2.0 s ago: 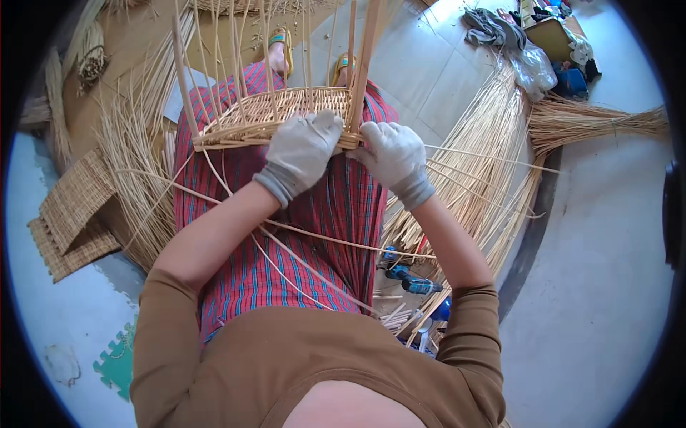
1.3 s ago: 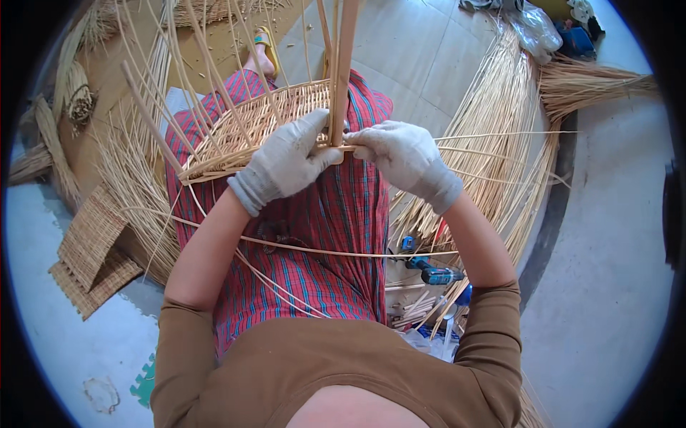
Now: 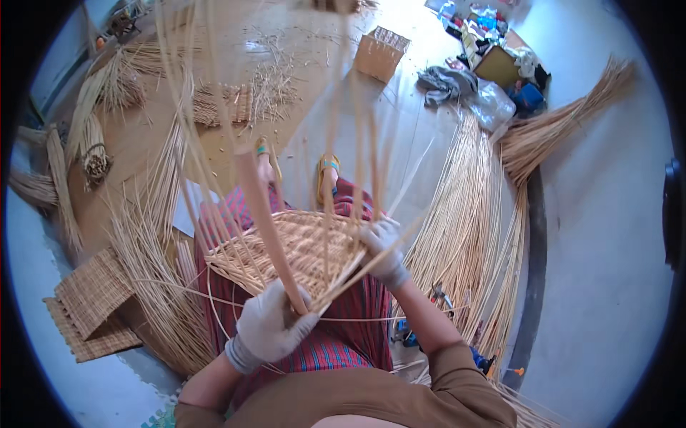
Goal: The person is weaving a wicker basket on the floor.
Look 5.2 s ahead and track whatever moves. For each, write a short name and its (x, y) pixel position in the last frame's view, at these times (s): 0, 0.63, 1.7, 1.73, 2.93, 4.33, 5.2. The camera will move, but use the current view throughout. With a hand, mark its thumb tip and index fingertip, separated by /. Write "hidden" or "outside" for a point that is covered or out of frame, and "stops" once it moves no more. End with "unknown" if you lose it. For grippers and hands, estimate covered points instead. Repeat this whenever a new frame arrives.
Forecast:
unfinished wicker basket: (287, 253) (297, 235) (301, 234) (299, 235) (297, 238) (285, 237) (278, 237)
left hand: (313, 317)/(301, 299) (252, 254)/(250, 245) (260, 251)/(264, 245) (258, 251)/(262, 246) (267, 248)/(265, 245) (269, 239)/(241, 225) (277, 252)/(280, 236)
right hand: (354, 245)/(356, 234) (317, 275)/(327, 248) (425, 256)/(408, 255) (423, 254)/(404, 254) (269, 265)/(270, 226) (233, 175)/(241, 161) (225, 166)/(239, 139)

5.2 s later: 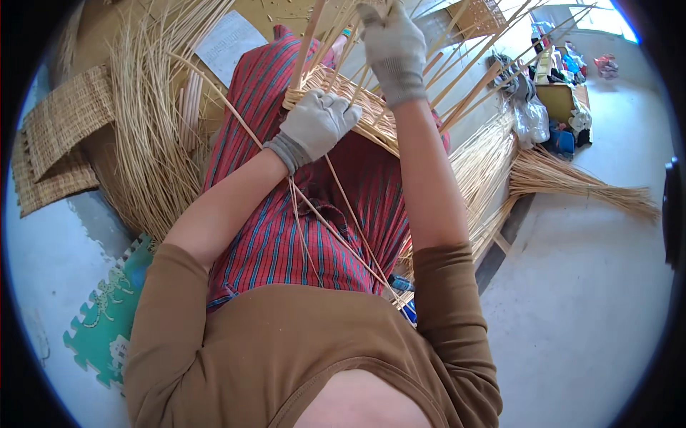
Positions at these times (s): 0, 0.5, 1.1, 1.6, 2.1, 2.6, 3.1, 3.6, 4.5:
unfinished wicker basket: (354, 107) (372, 114) (365, 107) (359, 103) (356, 104) (356, 105) (348, 103) (360, 98) (360, 98)
left hand: (343, 121)/(356, 107) (346, 123)/(371, 100) (345, 121)/(373, 110) (369, 138)/(378, 128) (366, 139)/(392, 116) (388, 146)/(409, 132) (382, 144)/(391, 136) (372, 128)/(402, 111) (367, 137)/(389, 122)
right hand: (365, 10)/outside (436, 158)/(426, 152) (425, 146)/(445, 124) (403, 66)/(405, 60) (429, 75)/(461, 50) (442, 83)/(443, 93) (418, 96)/(418, 93) (442, 67)/(486, 34) (400, 161)/(419, 151)

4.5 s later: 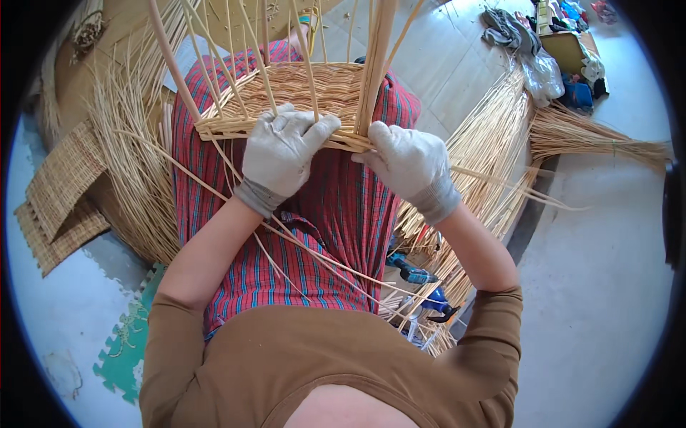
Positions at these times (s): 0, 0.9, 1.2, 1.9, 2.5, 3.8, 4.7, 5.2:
unfinished wicker basket: (292, 102) (307, 89) (286, 106) (320, 110) (319, 116) (337, 122) (318, 110) (314, 112)
left hand: (314, 142)/(334, 119) (354, 149)/(354, 119) (335, 175)/(324, 148) (255, 122)/(259, 105) (268, 137)/(260, 130) (264, 122)/(266, 121) (268, 126)/(263, 126) (277, 121)/(251, 132)
right hand: (360, 160)/(380, 143) (372, 117)/(410, 34) (361, 134)/(389, 58) (330, 162)/(366, 140) outside (281, 45)/outside (320, 157)/(314, 144) (330, 87)/(350, 55)

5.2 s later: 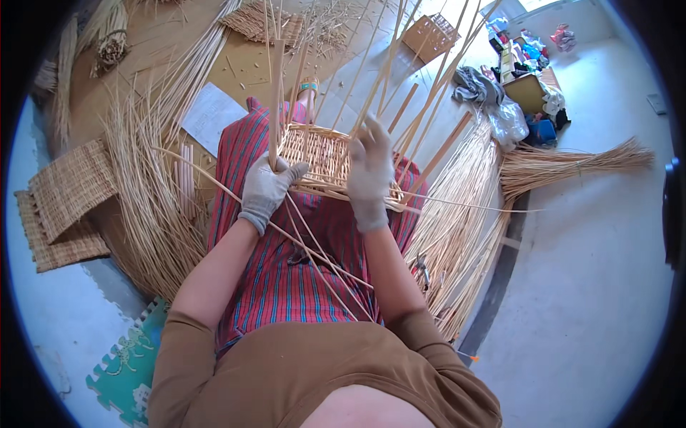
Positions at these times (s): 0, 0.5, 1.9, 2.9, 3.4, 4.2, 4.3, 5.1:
left hand: (305, 165)/(282, 173) (302, 155)/(279, 168) (314, 194)/(333, 170) (335, 189)/(358, 175) (347, 190)/(359, 171) (361, 196)/(368, 190) (361, 193)/(369, 185) (352, 199)/(375, 179)
right hand: (352, 140)/(367, 118) (343, 190)/(358, 158) (365, 211)/(354, 217) (392, 163)/(390, 156) (383, 196)/(389, 186) (392, 148)/(387, 142) (401, 189)/(397, 185) (389, 209)/(399, 184)

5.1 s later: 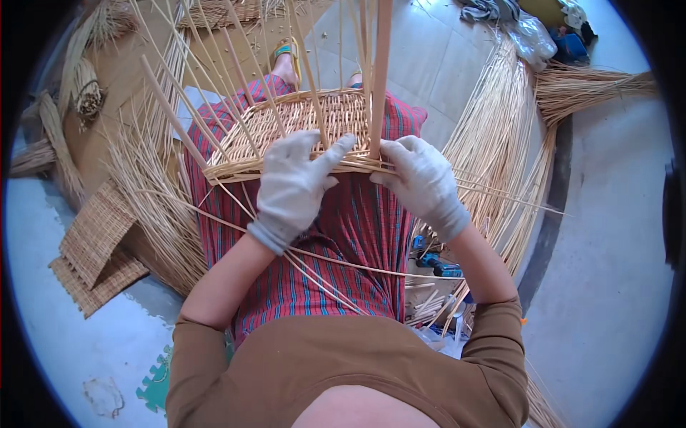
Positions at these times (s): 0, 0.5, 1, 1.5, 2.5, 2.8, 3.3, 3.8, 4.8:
unfinished wicker basket: (295, 131) (288, 138) (278, 144) (278, 144) (278, 144) (278, 144) (281, 142) (298, 135) (303, 132)
long wicker strand: (300, 251) (300, 251) (368, 225) (445, 213) (488, 228) (500, 216) (495, 142) (468, 191) (501, 174)
left hand: (327, 177)/(344, 147) (363, 155)/(353, 157) (355, 228)/(355, 194) (383, 222)/(385, 205) (340, 206)/(350, 194) (342, 204)/(351, 195) (361, 181)/(360, 138) (337, 159)/(352, 133) (373, 163)/(375, 142)
right hand: (377, 178)/(381, 144) (381, 171)/(421, 114) (404, 234)/(400, 225) (437, 214)/(436, 198) (439, 206)/(449, 203) (420, 191)/(426, 190) (437, 136)/(432, 134) (361, 82)/(408, 16) (387, 165)/(385, 152)

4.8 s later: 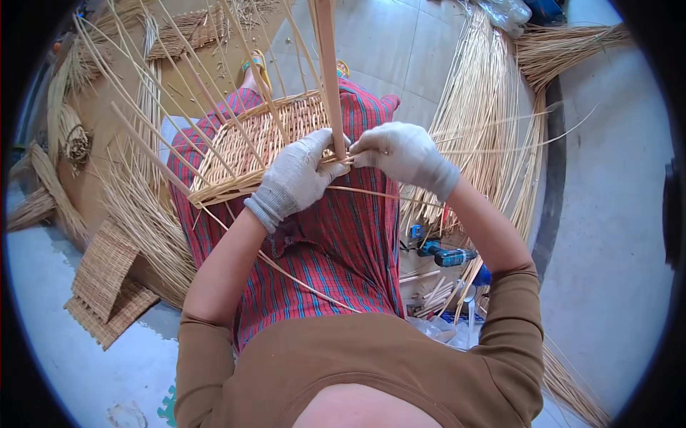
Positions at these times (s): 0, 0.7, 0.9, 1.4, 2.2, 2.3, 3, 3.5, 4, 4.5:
unfinished wicker basket: (268, 144) (274, 141) (266, 139) (252, 157) (285, 145) (283, 147) (302, 145) (286, 148) stops
long wicker strand: (482, 151) (452, 121) (462, 111) (358, 55) (419, 125) (412, 203) (434, 213) (408, 225) (329, 212) (424, 242)
left hand: (342, 163)/(342, 142) (343, 168)/(342, 149) (346, 167)/(331, 144) (300, 203)/(284, 186) (233, 173)/(230, 161) (236, 178)/(232, 167) (243, 175)/(239, 161) (243, 181)/(241, 175) (247, 177)/(242, 181) (252, 168)/(239, 177)
right hand: (359, 162)/(356, 149) (345, 137)/(334, 79) (339, 135)/(324, 64) (320, 146)/(335, 100) (289, 211)/(285, 175) (276, 221)/(266, 196) (209, 152)/(185, 113) (263, 193)/(244, 146) (260, 144)/(265, 91) (325, 135)/(308, 110)

